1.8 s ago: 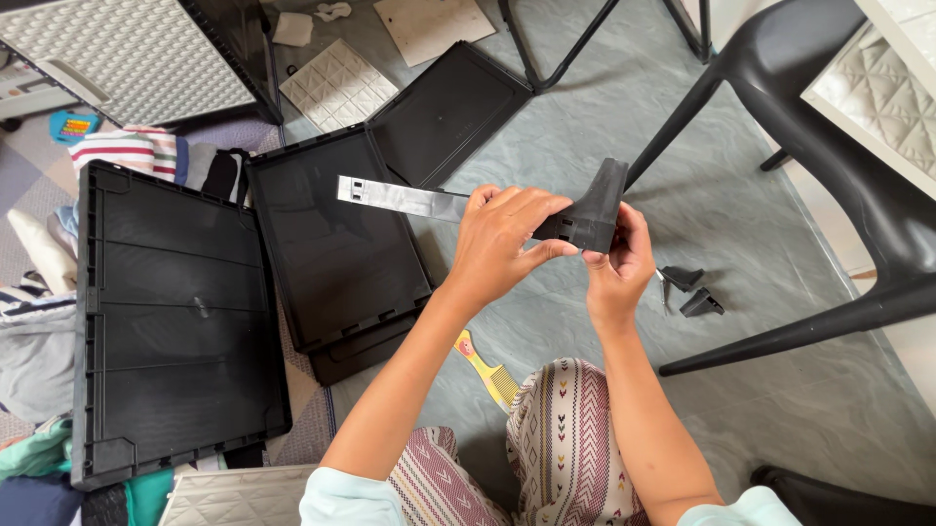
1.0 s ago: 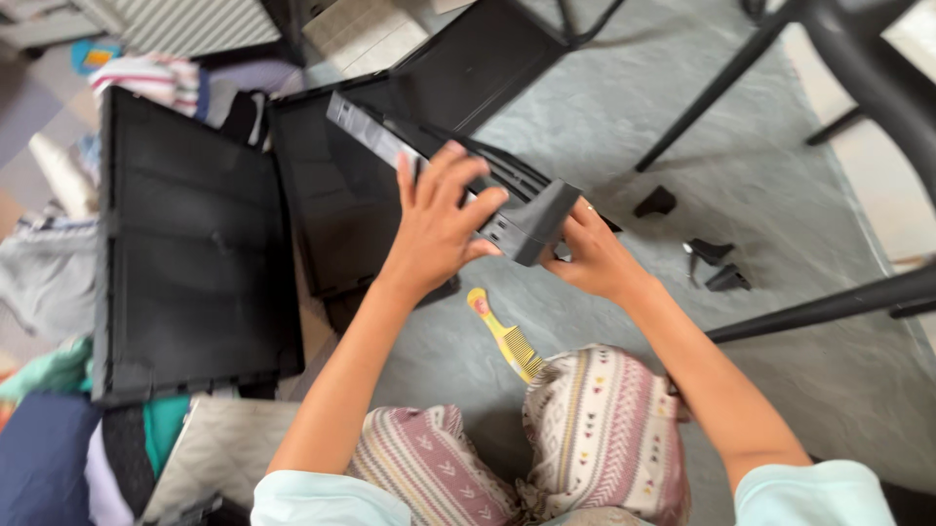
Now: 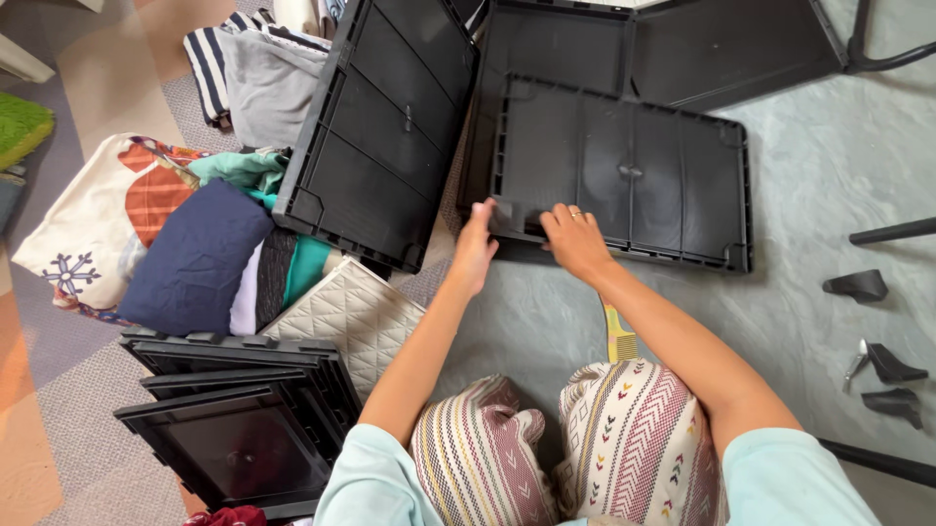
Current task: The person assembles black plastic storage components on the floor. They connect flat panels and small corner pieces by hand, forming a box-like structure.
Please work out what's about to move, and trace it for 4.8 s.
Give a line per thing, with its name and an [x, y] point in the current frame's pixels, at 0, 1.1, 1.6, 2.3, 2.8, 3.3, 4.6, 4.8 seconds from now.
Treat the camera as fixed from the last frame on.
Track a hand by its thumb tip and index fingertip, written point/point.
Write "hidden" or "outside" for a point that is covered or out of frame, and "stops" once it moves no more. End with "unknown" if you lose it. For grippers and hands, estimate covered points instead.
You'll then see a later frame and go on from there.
black plastic ribbed panel: [622, 172] [617, 181] [617, 181] [617, 181] [617, 181] [634, 174] [737, 197] [752, 207]
black plastic corner foot: [509, 216] [498, 218] [498, 218] [498, 218] [498, 218] [514, 215] [610, 273] [618, 281]
black plastic corner foot: [856, 285] [856, 285] [825, 319] [839, 287] [658, 215] [594, 198] [833, 104] [900, 132]
left hand: [480, 207]/[490, 200] [771, 315]/[785, 301] [787, 323]/[803, 306] [811, 308]/[829, 273] [590, 183]/[587, 165] [521, 176]/[497, 170] [655, 156]/[631, 181] [685, 171]/[648, 192]
right hand: [550, 241]/[548, 225] [805, 336]/[819, 330] [805, 332]/[839, 321] [829, 289]/[858, 284] [642, 225]/[668, 194] [581, 216]/[607, 179] [818, 118]/[838, 86] [871, 139]/[895, 119]

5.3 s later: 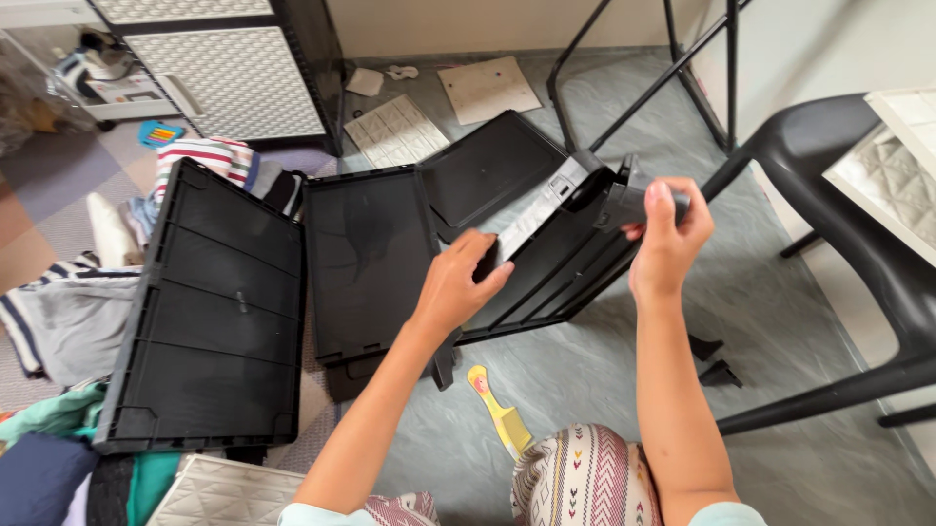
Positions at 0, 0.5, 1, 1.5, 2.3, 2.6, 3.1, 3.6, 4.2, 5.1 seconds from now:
black plastic ribbed panel: [553, 263] [559, 273] [544, 289] [522, 302] [521, 267] [523, 264] [521, 265] [551, 257] [512, 249] [455, 291]
black plastic corner foot: [442, 365] [466, 388] [501, 398] [468, 387] [392, 311] [385, 303] [384, 306] [370, 300] hidden hidden
black plastic corner foot: [632, 205] [633, 202] [596, 203] [588, 206] [568, 247] [559, 251] [558, 253] [526, 253] [446, 246] [329, 318]
left hand: [511, 266]/[496, 232] [559, 215]/[540, 213] [549, 207]/[543, 234] [571, 242]/[545, 202] [545, 263]/[538, 196] [533, 258]/[529, 201] [530, 260]/[526, 207] [520, 291]/[510, 203] [451, 279]/[433, 196] [534, 269]/[540, 239]
right hand: [656, 185]/[651, 193] [674, 185]/[662, 198] [629, 186]/[617, 198] [600, 214]/[607, 187] [573, 243]/[563, 187] [565, 239]/[559, 196] [571, 236]/[561, 202] [530, 291]/[533, 199] [504, 268]/[512, 202] [549, 276]/[572, 233]

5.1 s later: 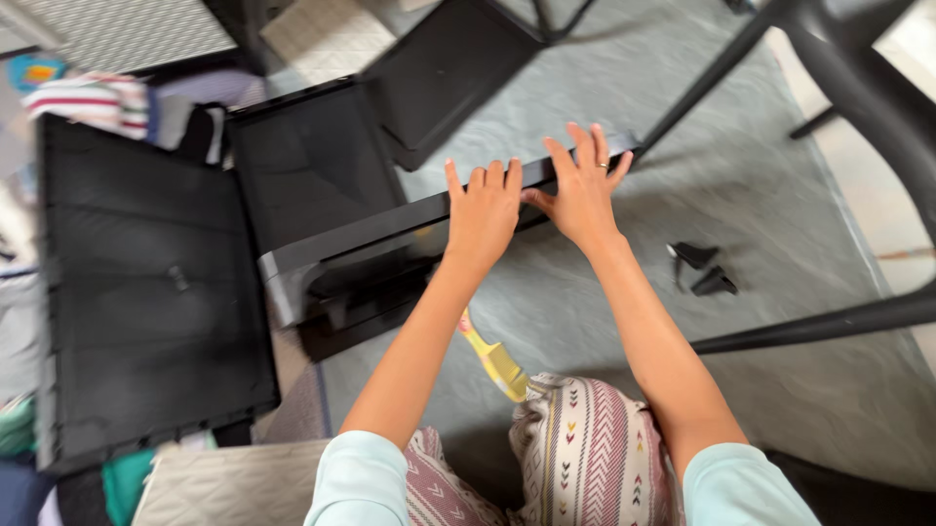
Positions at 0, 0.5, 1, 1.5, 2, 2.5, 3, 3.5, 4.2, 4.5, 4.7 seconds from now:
black plastic ribbed panel: [424, 234] [457, 237] [502, 258] [479, 242] [402, 269] [451, 172] [498, 138] [515, 108] [529, 109] stops
black plastic corner foot: [285, 295] [302, 322] [374, 350] [322, 318] [269, 411] [407, 358] [499, 323] [483, 346] [463, 322] stops
black plastic corner foot: [693, 254] [693, 254] [695, 261] [695, 206] [627, 150] [523, 157] [490, 207] [501, 213] [503, 186] [480, 200] [475, 201]
left hand: [508, 195]/[510, 159] [590, 195]/[585, 184] [651, 224]/[636, 207] [631, 207]/[620, 179] [535, 179]/[515, 148] [426, 172]/[388, 168] [468, 211]/[455, 232] [464, 210]/[435, 154] [447, 152]/[464, 123] [437, 144]/[465, 122] [440, 147]/[467, 128]
right hand: [527, 199]/[546, 144] [676, 243]/[688, 223] [675, 270]/[687, 260] [693, 222]/[711, 205] [616, 169]/[632, 112] [555, 141]/[558, 111] [525, 172]/[518, 156] [517, 199]/[520, 143] [498, 191]/[520, 127] [488, 197]/[513, 165] [489, 196]/[509, 180]

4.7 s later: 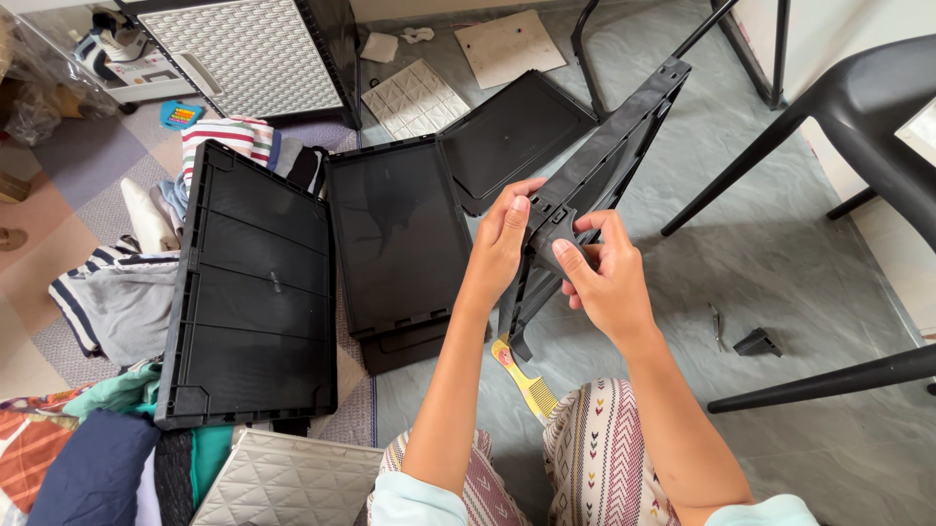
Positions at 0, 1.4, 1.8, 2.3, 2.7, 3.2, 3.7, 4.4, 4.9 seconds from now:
black plastic ribbed panel: [597, 172] [584, 166] [572, 162] [563, 153] [568, 174] [588, 174] [593, 172] [594, 183] [596, 182]
black plastic corner foot: [519, 346] [515, 351] [511, 352] [511, 354] [500, 357] [486, 347] stops
black plastic corner foot: [560, 238] [543, 244] [531, 239] [545, 238] [536, 250] [512, 239] [514, 248] [513, 241] [508, 246]
left hand: [523, 198]/[545, 186] [548, 275]/[514, 188] [568, 284]/[506, 187] [540, 255]/[510, 194] [522, 257]/[507, 202] [547, 282]/[482, 190] [541, 279]/[488, 199] [514, 257]/[489, 202] [503, 261]/[486, 208]
right hand: [559, 243]/[576, 232] [549, 231]/[564, 217] [542, 221]/[554, 213] [543, 214]/[550, 179] [541, 228]/[519, 185] [523, 218]/[514, 175] [547, 283]/[516, 175] [539, 233]/[521, 187] [529, 229]/[513, 188]

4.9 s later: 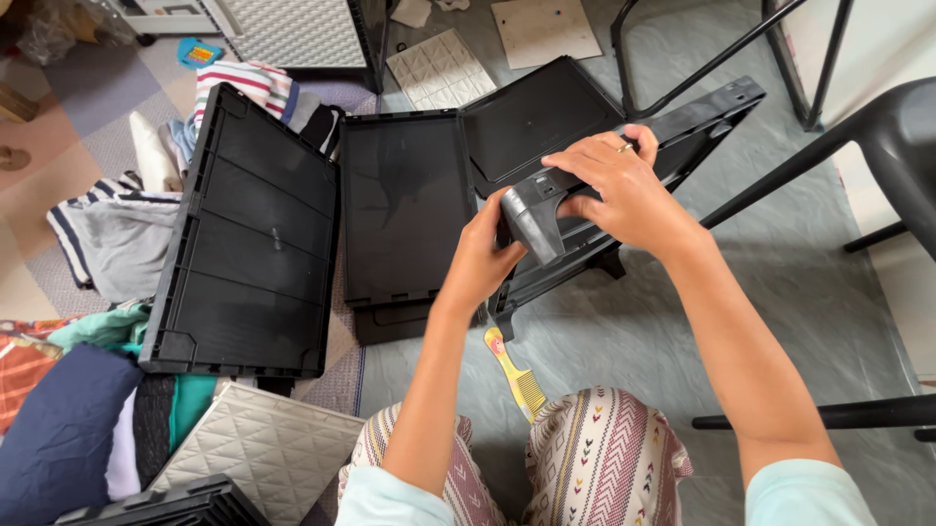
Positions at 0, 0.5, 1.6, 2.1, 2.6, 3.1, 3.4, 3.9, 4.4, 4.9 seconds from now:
black plastic ribbed panel: [636, 175] [647, 189] [709, 167] [654, 210] [627, 246] [605, 249] [601, 253] [633, 246] [642, 196] [615, 205]
black plastic corner foot: [537, 229] [531, 212] [607, 291] hidden hidden hidden hidden hidden [534, 283] [491, 298]
black plastic corner foot: [761, 362] [761, 362] [761, 362] [761, 362] [761, 362] [772, 374] [767, 380] [770, 349] [794, 264] [776, 209]
left hand: [529, 244]/[519, 188] [538, 222]/[530, 173] [624, 229]/[624, 193] [619, 297]/[634, 270] [620, 372]/[623, 366] [634, 372]/[642, 368] [644, 378]/[659, 371] [674, 360]/[685, 342] [667, 261]/[659, 236] [652, 234]/[627, 194]
right hand: [561, 214]/[552, 170] [554, 197]/[552, 154] [698, 211]/[750, 172] [699, 267]/[729, 245] [680, 368]/[689, 348] [715, 389]/[755, 384] [721, 389]/[733, 385] [730, 363]/[762, 371] [735, 284]/[776, 267] [705, 228]/[743, 206]

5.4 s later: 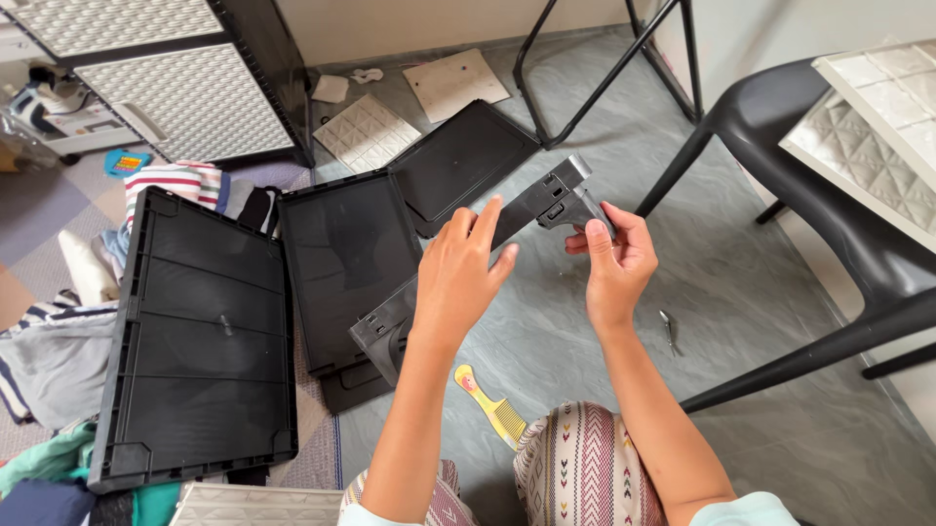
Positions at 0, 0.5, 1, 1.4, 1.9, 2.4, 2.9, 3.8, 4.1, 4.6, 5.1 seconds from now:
black plastic ribbed panel: [468, 251] [445, 261] [433, 264] [403, 285] [375, 286] [362, 297] [373, 301] [360, 302] [412, 247] [391, 263] [402, 258]
black plastic corner foot: [385, 358] [372, 380] [357, 380] [340, 397] [305, 393] [290, 397] [309, 402] [300, 388] [299, 367] [286, 381] [289, 377]
black plastic corner foot: [576, 210] [542, 208] [525, 205] [479, 217] [432, 243] [407, 252] [425, 251] [433, 256] [366, 277] [312, 321] [308, 341]
left hand: [510, 247]/[494, 203] [505, 240]/[480, 205] [492, 235]/[476, 196] [508, 238]/[459, 190] [481, 242]/[443, 200] [468, 248]/[429, 211] [484, 255]/[447, 216] [457, 258]/[421, 218] [404, 270]/[373, 233] [416, 321]/[355, 252] [432, 325]/[372, 257]
right hand: [596, 221]/[601, 206] [571, 215]/[582, 192] [547, 214]/[573, 186] [532, 235]/[537, 185] [539, 268]/[486, 170] [518, 285]/[471, 178] [538, 200]/[478, 197] [529, 185]/[457, 178] [439, 256]/[418, 203] [391, 278]/[389, 233] [450, 221]/[455, 186]

